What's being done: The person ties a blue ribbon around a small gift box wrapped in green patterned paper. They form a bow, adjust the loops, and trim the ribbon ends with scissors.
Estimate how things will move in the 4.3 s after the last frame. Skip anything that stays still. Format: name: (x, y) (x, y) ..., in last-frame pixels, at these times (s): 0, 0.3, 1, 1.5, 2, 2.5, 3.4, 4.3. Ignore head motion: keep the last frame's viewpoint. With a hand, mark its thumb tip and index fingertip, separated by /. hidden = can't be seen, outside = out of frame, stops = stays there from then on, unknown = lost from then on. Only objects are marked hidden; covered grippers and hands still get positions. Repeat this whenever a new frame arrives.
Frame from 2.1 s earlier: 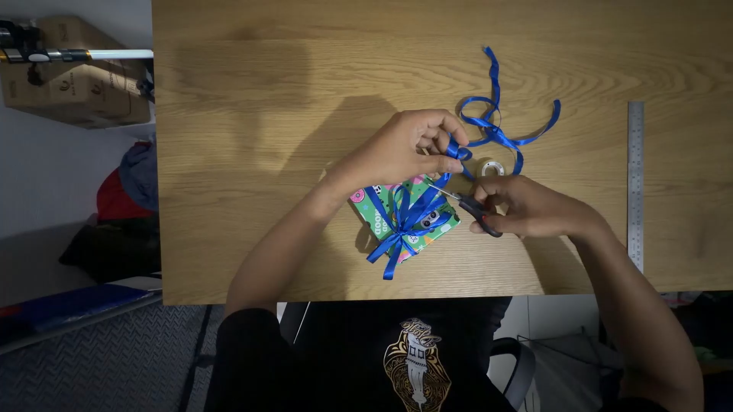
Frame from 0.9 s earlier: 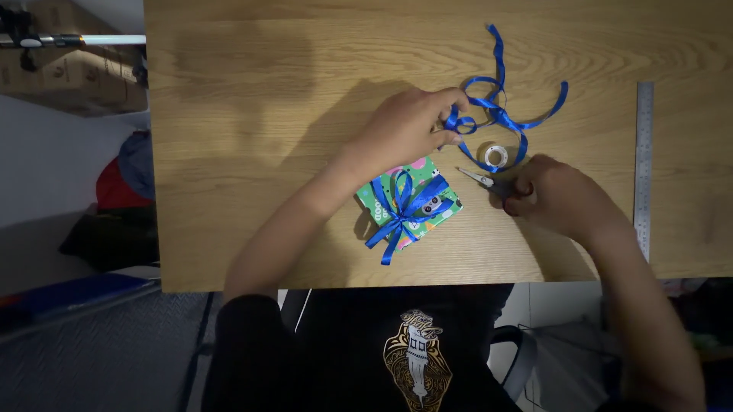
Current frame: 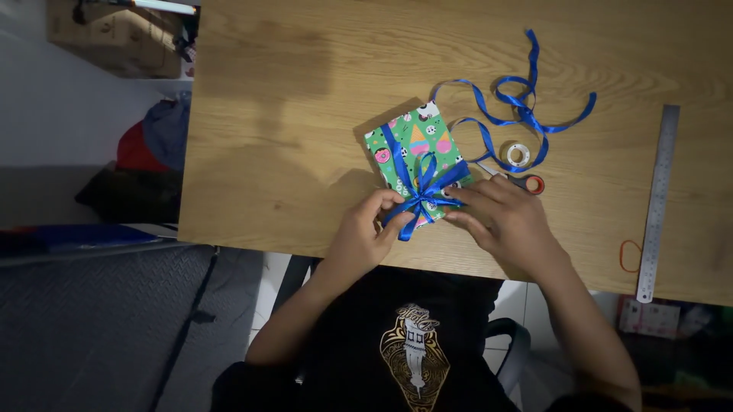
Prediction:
green patterned gift box with blue bow: (418, 164) (414, 161) (403, 156) (405, 154) (400, 154) (406, 157) (414, 159) (422, 158)
left hand: (409, 216)/(402, 204) (423, 224)/(406, 197) (374, 200)/(361, 177) (370, 200)/(376, 192) (379, 232)/(377, 215) (386, 192)/(382, 181) (357, 171)/(345, 168) (429, 167)/(439, 147)
right hand: (451, 222)/(450, 192) (445, 202)/(434, 184) (428, 174)/(411, 144) (432, 175)/(417, 161) (433, 190)/(434, 177) (417, 207)/(428, 198) (498, 175)/(493, 165) (446, 221)/(443, 207)

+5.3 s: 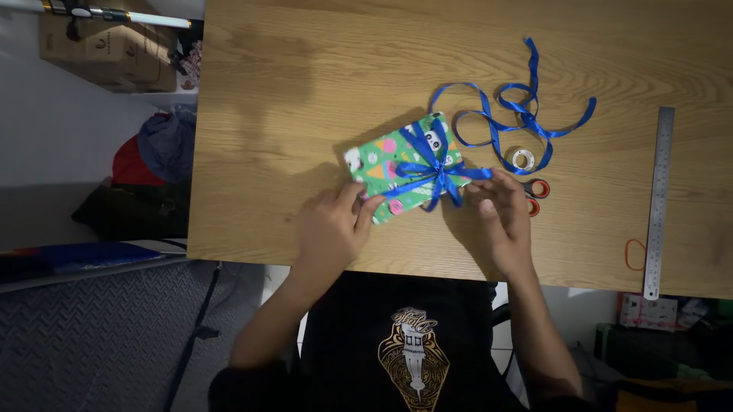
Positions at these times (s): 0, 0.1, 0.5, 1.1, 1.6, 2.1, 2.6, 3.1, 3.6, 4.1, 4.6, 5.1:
green patterned gift box with blue bow: (407, 168) (407, 171) (434, 177) stops
blue satin ribbon piece: (546, 140) (546, 140) (546, 140) (546, 140) (534, 147) (520, 166) (513, 112) (512, 117) (465, 80) (533, 69) (484, 100) (512, 109)
left hand: (381, 203)/(364, 188) (375, 196)/(355, 174) (398, 207)/(393, 182) (422, 125)/(439, 120) (467, 120)/(485, 114) (528, 141)/(546, 123) (468, 67)/(474, 59) (438, 45)/(439, 42) (486, 78)/(489, 53) (565, 63)/(577, 26) (504, 40)/(494, 12) (542, 127)/(532, 138)
right hand: (483, 203)/(493, 171) (483, 199)/(496, 166) (486, 189)/(505, 154) (511, 179)/(511, 162) (514, 203)/(517, 193) (548, 178)/(552, 168) (572, 160)/(575, 160) (628, 141)/(629, 147) (566, 128)/(574, 111) (521, 135)/(517, 128) (540, 170)/(527, 170) (524, 157)/(511, 154)

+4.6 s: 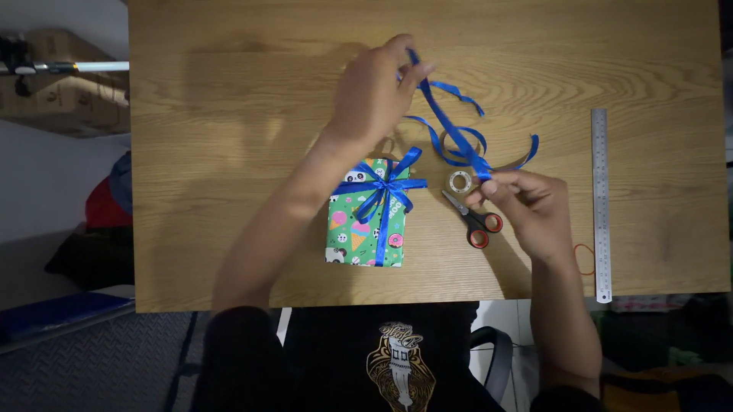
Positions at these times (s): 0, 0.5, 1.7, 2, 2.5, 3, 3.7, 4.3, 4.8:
green patterned gift box with blue bow: (368, 213) (368, 213) (368, 213) (368, 213) (368, 213) (368, 213) (368, 213) (380, 202) (379, 195)
blue satin ribbon piece: (436, 111) (462, 119) (422, 144) (443, 184) (454, 197) (453, 212) (373, 218) (398, 208) (399, 185)
left hand: (434, 61)/(421, 35) (476, 146)/(471, 155) (463, 214)/(454, 205) (457, 197)/(447, 186) (473, 219)/(458, 200) (435, 213)/(425, 207) (322, 222)/(318, 218) (338, 215)/(340, 216) (363, 228)/(366, 216)
right hand: (488, 183)/(477, 183) (470, 172)/(458, 169) (472, 202)/(468, 182) (474, 213)/(473, 204) (471, 214)/(473, 178) (471, 223)/(467, 215) (427, 235)/(425, 238) (446, 222)/(444, 228) (444, 209)/(422, 203)

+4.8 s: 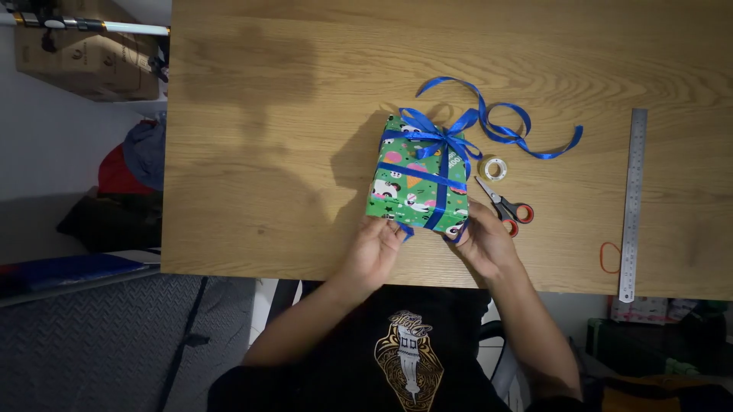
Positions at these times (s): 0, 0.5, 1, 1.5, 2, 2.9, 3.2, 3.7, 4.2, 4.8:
green patterned gift box with blue bow: (420, 176) (415, 181) (410, 183) stops
blue satin ribbon piece: (421, 175) (412, 193) (408, 203) (407, 204) (407, 204) (421, 211) (422, 211) (423, 214) (429, 211) (444, 209)
left hand: (384, 215)/(388, 203) (409, 226)/(407, 212) (414, 234)/(419, 221) (416, 233)/(424, 222) (406, 239)/(417, 221) (395, 222)/(408, 213) (396, 222)/(405, 215) (400, 226)/(406, 214) (403, 236)/(423, 234) (451, 219)/(446, 204)
right hand: (467, 202)/(445, 195) (459, 208)/(453, 209) (454, 216)/(455, 219) (452, 221)/(451, 218) (454, 220)/(453, 215) (467, 203)/(464, 191) (461, 200)/(457, 187) (462, 213)/(478, 190) (453, 198)/(469, 182) (448, 206)/(466, 188)

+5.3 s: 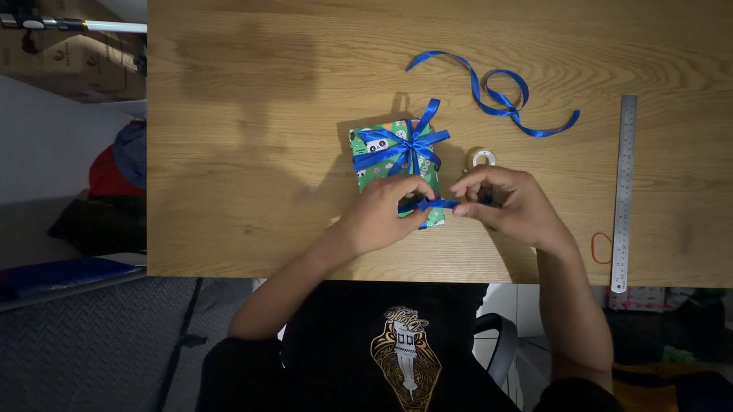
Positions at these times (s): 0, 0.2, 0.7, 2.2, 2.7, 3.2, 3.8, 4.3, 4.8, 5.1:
blue satin ribbon piece: (434, 204) (432, 203) (425, 201) (420, 195) (418, 200) (414, 205) (422, 205) stops
left hand: (428, 212)/(430, 197) (431, 212)/(429, 199) (423, 216)/(425, 179) (414, 205)/(417, 161) (407, 219)/(420, 176) (402, 218)/(415, 190) (424, 235)/(410, 206) (407, 214)/(396, 208) (413, 208)/(420, 195) (400, 219)/(423, 193)
right hand: (456, 213)/(452, 190) (445, 218)/(438, 193) (437, 206)/(433, 191) (430, 204)/(439, 195) (426, 219)/(423, 190) (427, 220)/(422, 202) (426, 215)/(424, 202) (439, 211)/(439, 202) (446, 209)/(438, 196) (452, 213)/(442, 199)

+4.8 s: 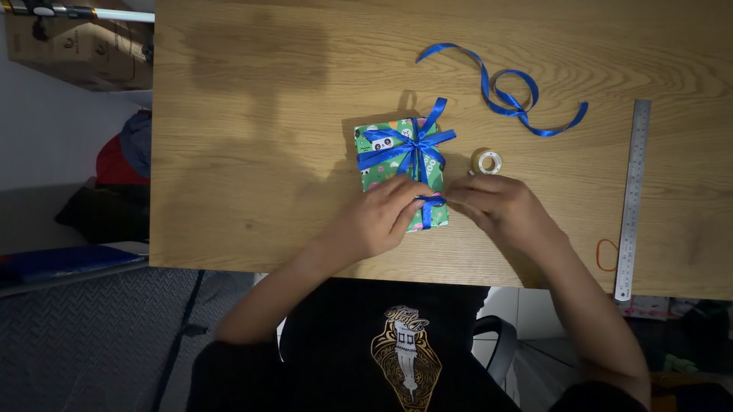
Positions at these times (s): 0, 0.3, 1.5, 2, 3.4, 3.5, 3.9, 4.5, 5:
left hand: (421, 207)/(428, 194) (406, 217)/(431, 192) (404, 206)/(413, 195) (424, 201)/(422, 197) (431, 204)/(425, 200) (431, 204)/(426, 202) (432, 202)/(423, 201) (408, 186)/(430, 170) (421, 198)/(433, 178)
right hand: (453, 209)/(446, 195) (459, 213)/(450, 198) (450, 219)/(434, 206) (454, 222)/(432, 208) (434, 207)/(442, 203) (435, 210)/(441, 203) (429, 208)/(436, 198) (436, 202)/(439, 198) (437, 205)/(436, 192)

